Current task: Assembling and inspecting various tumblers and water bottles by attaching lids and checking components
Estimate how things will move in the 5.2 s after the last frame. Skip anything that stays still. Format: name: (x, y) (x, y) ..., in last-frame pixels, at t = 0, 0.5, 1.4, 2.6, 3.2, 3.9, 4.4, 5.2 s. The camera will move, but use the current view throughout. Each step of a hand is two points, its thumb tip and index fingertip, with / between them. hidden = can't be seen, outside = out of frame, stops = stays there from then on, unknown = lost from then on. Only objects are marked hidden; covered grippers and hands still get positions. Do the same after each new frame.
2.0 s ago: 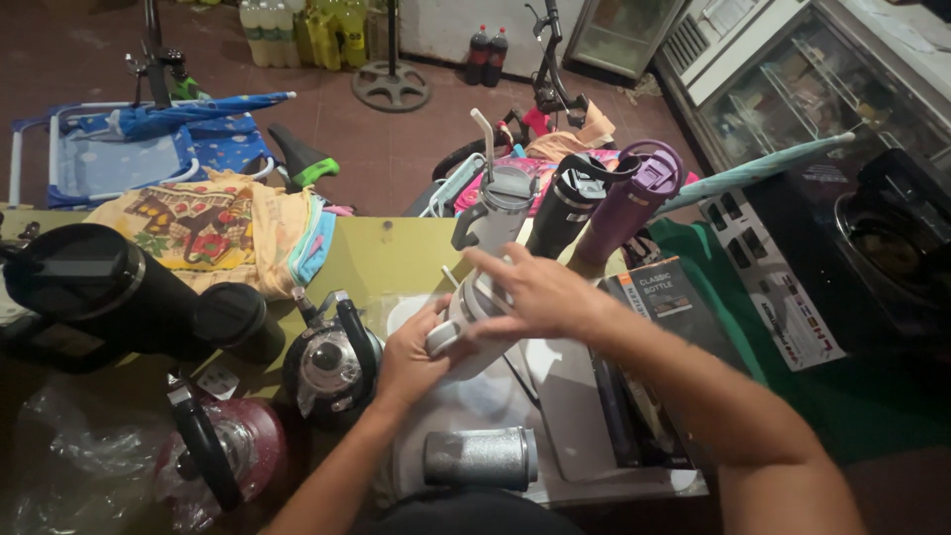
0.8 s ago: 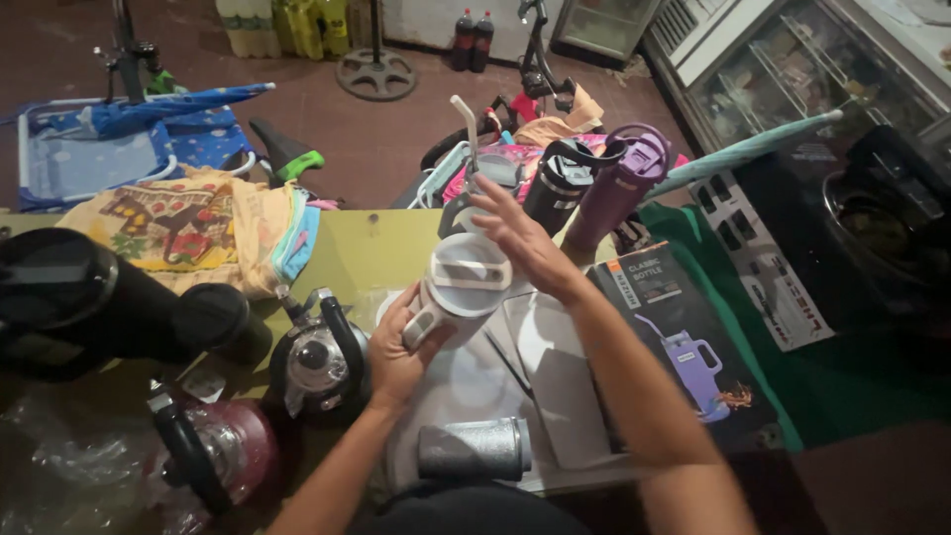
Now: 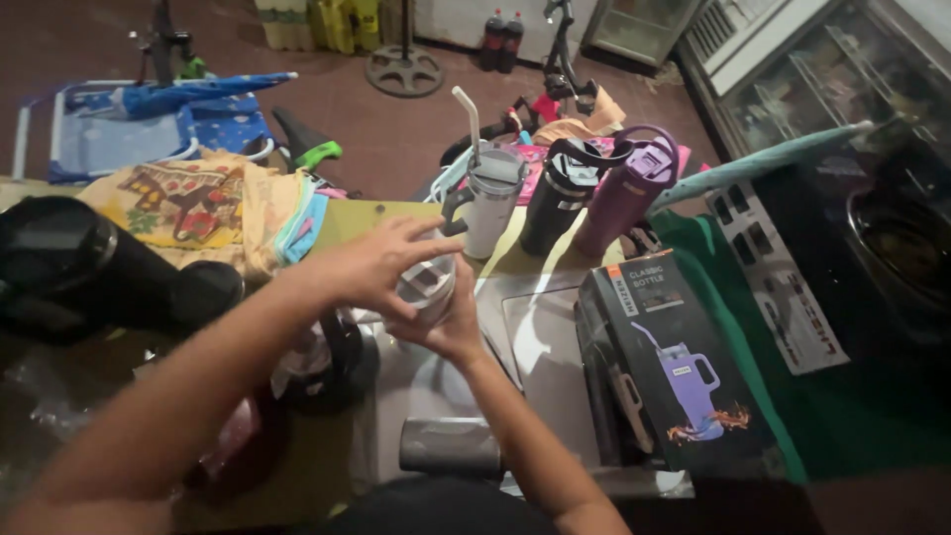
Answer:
translucent white tumbler lid: (423, 273) (430, 278) (411, 246) (420, 252) (423, 260) (418, 254) (417, 268) (426, 270)
left hand: (413, 324)/(465, 244) (420, 310)/(470, 256) (457, 249)/(394, 222) (453, 286)/(398, 241) (426, 303)/(435, 223) (453, 283)/(405, 229) (397, 305)/(452, 241) (413, 307)/(455, 235)

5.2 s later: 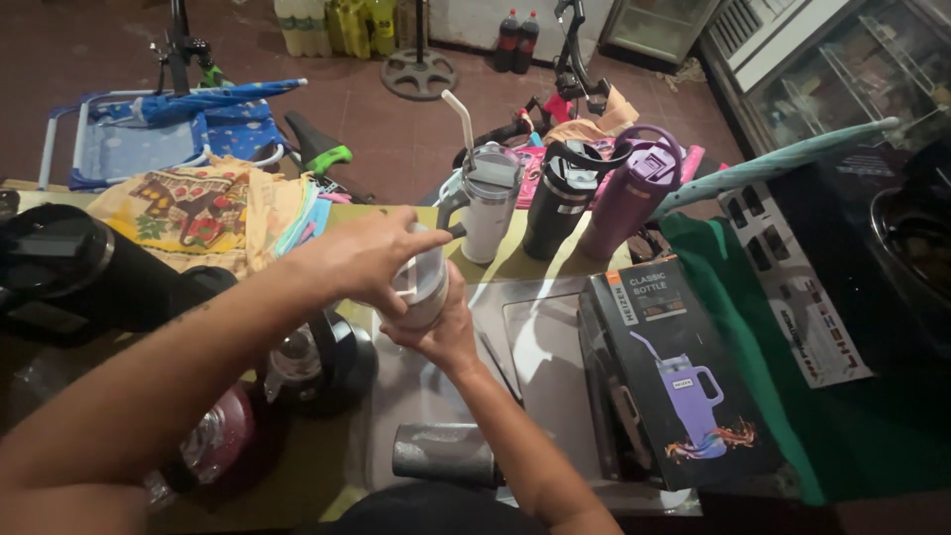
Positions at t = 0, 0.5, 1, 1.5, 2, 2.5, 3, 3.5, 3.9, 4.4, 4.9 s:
white tumbler with handle: (419, 305) (414, 293) (411, 300) (350, 288) stops
translucent white tumbler lid: (416, 273) (397, 228) (391, 261) (388, 292) (391, 277) (394, 224) (293, 229) (306, 247) (362, 260) (417, 270) (423, 273)
left hand: (402, 311)/(447, 238) (400, 218)/(419, 175) (364, 315)/(415, 208) (367, 356)/(412, 244) (375, 353)/(412, 229) (409, 270)/(379, 167) (274, 238)/(277, 180) (299, 252)/(290, 193) (372, 317)/(346, 199) (416, 321)/(436, 217) (419, 332)/(445, 224)
right hand: (386, 337)/(448, 259) (389, 331)/(449, 254) (388, 333)/(453, 252) (414, 299)/(417, 276) (426, 255)/(422, 245) (418, 269)/(415, 271) (407, 310)/(406, 307) (396, 311)/(382, 302) (406, 322)/(427, 289) (457, 298)/(485, 264) (451, 304)/(483, 251)

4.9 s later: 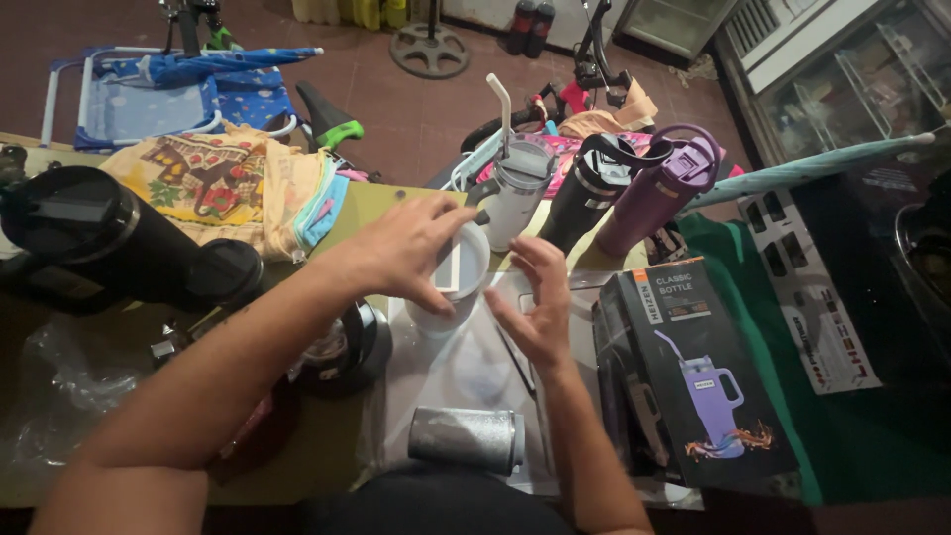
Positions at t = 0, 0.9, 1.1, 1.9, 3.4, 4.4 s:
translucent white tumbler lid: (455, 259) (469, 265) (476, 266) (482, 269) (470, 259) (465, 257)
left hand: (448, 318)/(479, 210) (452, 313)/(449, 251) (462, 314)/(462, 250) (463, 315)/(464, 247) (464, 299)/(446, 259) (461, 305)/(455, 251)
right hand: (483, 292)/(518, 241) (482, 309)/(448, 226) (500, 311)/(451, 231) (506, 316)/(446, 240) (447, 277)/(449, 222) (454, 285)/(432, 237)

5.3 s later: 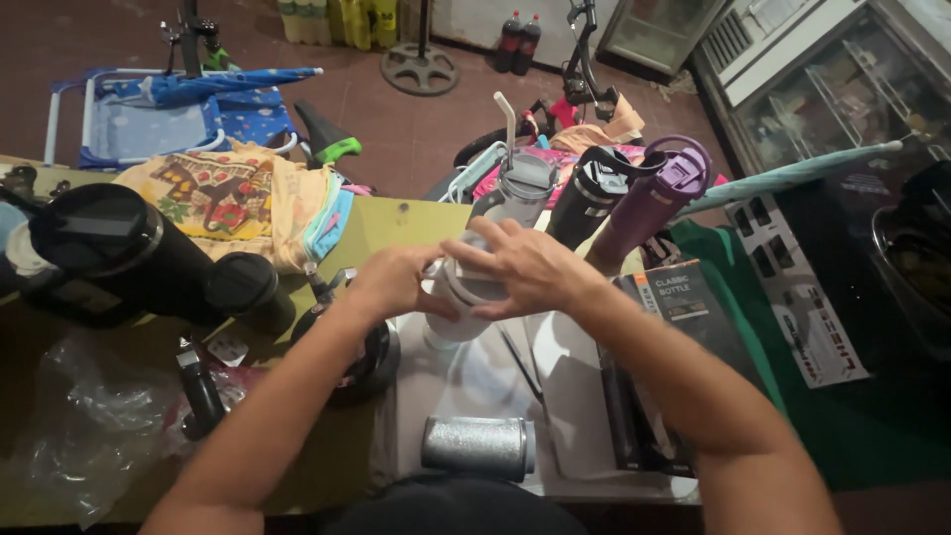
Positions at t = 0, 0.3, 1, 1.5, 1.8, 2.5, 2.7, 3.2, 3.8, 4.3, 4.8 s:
white tumbler with handle: (461, 314) (459, 313) (470, 319) (464, 308) (460, 306) (457, 299) (456, 298) (456, 299) (455, 300) (449, 303) (444, 301)
translucent white tumbler lid: (478, 275) (484, 266) (482, 301) (483, 282) (475, 283) (458, 267) (457, 266) (459, 265) (458, 266) (458, 267) (451, 269)
long white straw: hidden hidden hidden hidden hidden hidden hidden (517, 337) (619, 267) (564, 150) (474, 181)
short black straw: (519, 364) (519, 364) (519, 364) (519, 364) (519, 364) (519, 364) (519, 364) (518, 346) (452, 380) stops
left hand: (457, 318)/(452, 261) (453, 300)/(462, 265) (457, 336)/(471, 270) (453, 326)/(464, 262) (447, 324)/(456, 267) (463, 332)/(433, 228) (458, 322)/(430, 225) stops
right hand: (474, 316)/(439, 239) (446, 293)/(481, 223) (495, 361)/(444, 296) (469, 322)/(445, 255) (453, 319)/(435, 246) (510, 311)/(520, 282) (507, 348)/(513, 329) (514, 352)/(514, 338) (559, 284)/(566, 270) (487, 214)/(485, 200) (456, 237)/(457, 228)

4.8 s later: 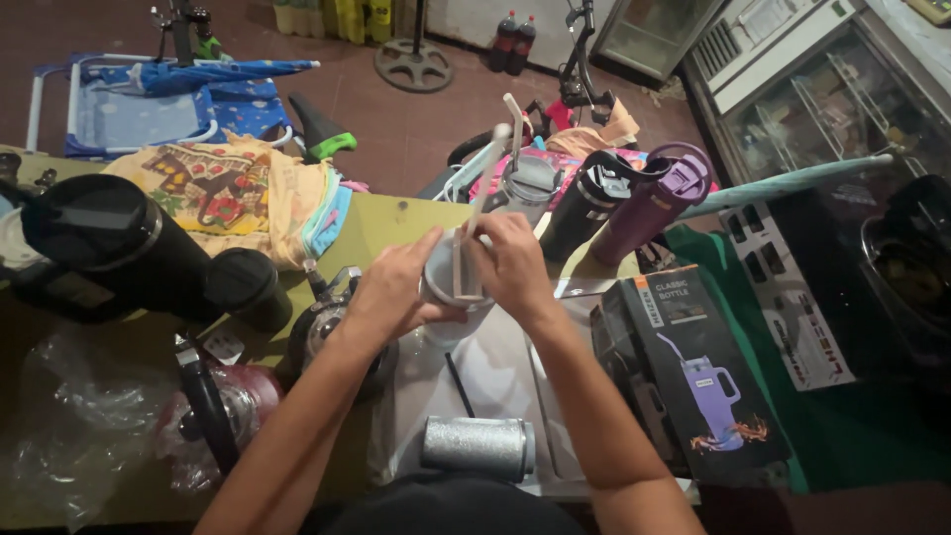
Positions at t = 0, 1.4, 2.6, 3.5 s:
white tumbler with handle: (452, 302) (457, 308) (461, 297) (378, 179)
translucent white tumbler lid: (459, 269) (465, 278) (462, 267) (377, 138)
long white straw: (486, 181) (475, 242) (467, 228) (379, 94)
left hand: (461, 320)/(436, 228) (470, 241)/(469, 239) (452, 315)/(445, 234) (373, 186)/(361, 113)
right hand: (466, 238)/(467, 229) (503, 249)/(494, 220) (465, 326)/(489, 259) (381, 199)/(405, 136)

